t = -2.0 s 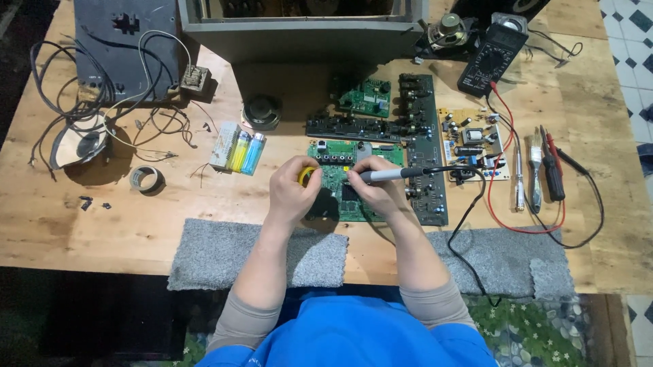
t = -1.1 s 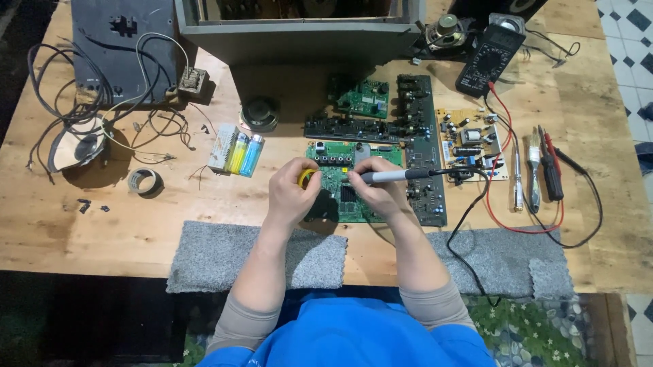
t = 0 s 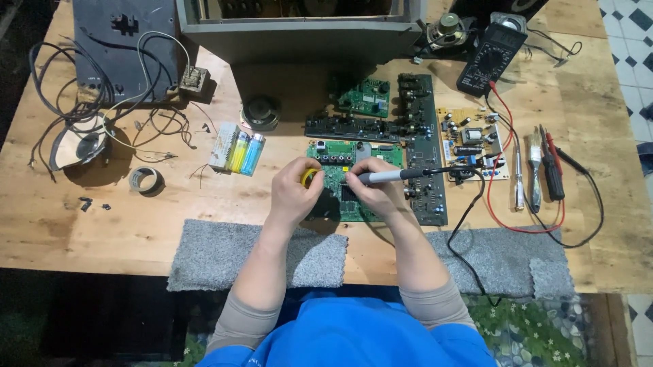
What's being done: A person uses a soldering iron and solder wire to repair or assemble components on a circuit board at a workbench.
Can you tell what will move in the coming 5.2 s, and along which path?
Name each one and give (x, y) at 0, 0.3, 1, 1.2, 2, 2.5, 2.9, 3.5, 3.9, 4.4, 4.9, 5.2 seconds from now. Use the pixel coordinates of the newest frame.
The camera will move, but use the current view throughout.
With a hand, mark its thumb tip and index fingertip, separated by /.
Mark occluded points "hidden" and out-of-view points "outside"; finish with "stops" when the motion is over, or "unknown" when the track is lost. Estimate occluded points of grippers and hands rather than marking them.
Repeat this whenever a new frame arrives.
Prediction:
right hand: (346, 173)/(350, 175) (346, 173)/(349, 175) (344, 173)/(348, 175) (344, 173)/(349, 175) (346, 173)/(348, 174) (344, 173)/(348, 175) (344, 175)/(348, 175) (350, 166)/(358, 161) (348, 170)/(353, 168) (343, 172)/(347, 169) stops

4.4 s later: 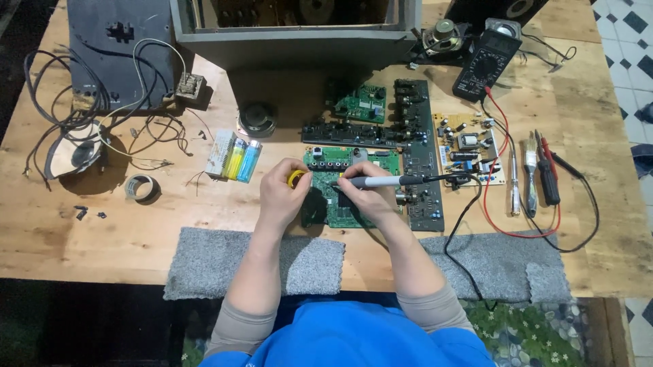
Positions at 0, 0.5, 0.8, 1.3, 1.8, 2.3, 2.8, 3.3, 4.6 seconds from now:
yellow solder wire spool: (296, 178) (296, 179) (296, 180) (299, 181) (300, 182) (307, 183) (307, 183) (309, 183) (298, 198)
left hand: (309, 173)/(308, 168) (311, 175)/(309, 170) (311, 176)/(310, 171) (313, 176)/(312, 172) (316, 176)/(313, 173) (323, 178)/(320, 175) (324, 178)/(320, 175) (325, 179)/(322, 176) (314, 190)/(312, 190)

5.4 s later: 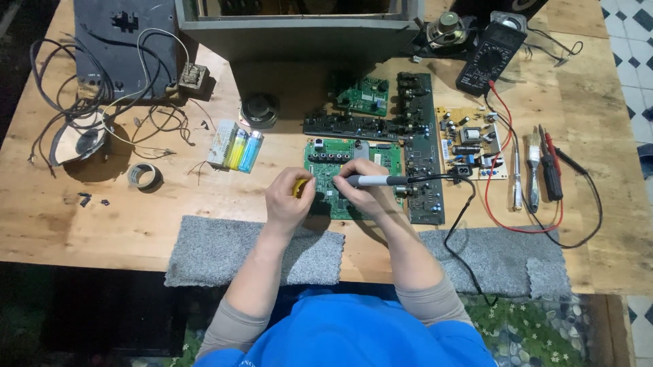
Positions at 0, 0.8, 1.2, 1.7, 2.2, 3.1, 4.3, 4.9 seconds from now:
yellow solder wire spool: (299, 188) (304, 190) (302, 189) (299, 188) (299, 188) (299, 189) (280, 183) (286, 184)
left hand: (313, 177)/(311, 178) (319, 182)/(317, 181) (317, 179)/(315, 180) (315, 179)/(313, 179) (316, 179)/(314, 179) (316, 180)/(313, 180) (289, 171)/(288, 171) (293, 170)/(288, 168)

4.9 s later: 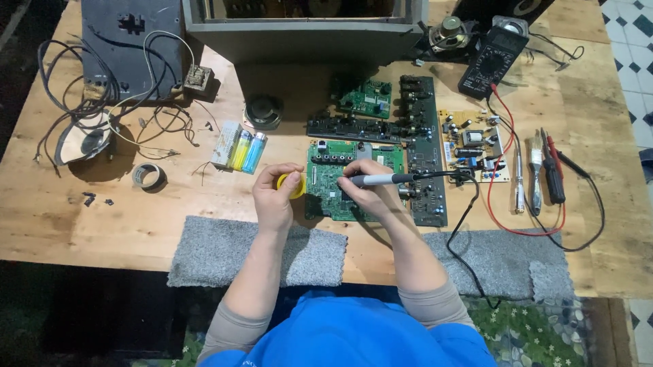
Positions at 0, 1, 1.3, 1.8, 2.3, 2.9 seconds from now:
grey soldering iron: (384, 179) (391, 176) (404, 172) (413, 172) (427, 164) (433, 160)
yellow solder wire spool: (290, 186) (319, 190) (325, 193) (318, 189) (307, 193) (293, 199)
left hand: (296, 171)/(292, 169) (321, 183)/(317, 173) (329, 187)/(324, 176) (321, 184)/(316, 172) (311, 188)/(303, 177) (292, 193)/(288, 189)
right hand: (341, 177)/(343, 174) (338, 178)/(344, 174) (342, 175)/(345, 173) (348, 174)/(351, 179) (355, 170)/(360, 177) (373, 153)/(372, 164)

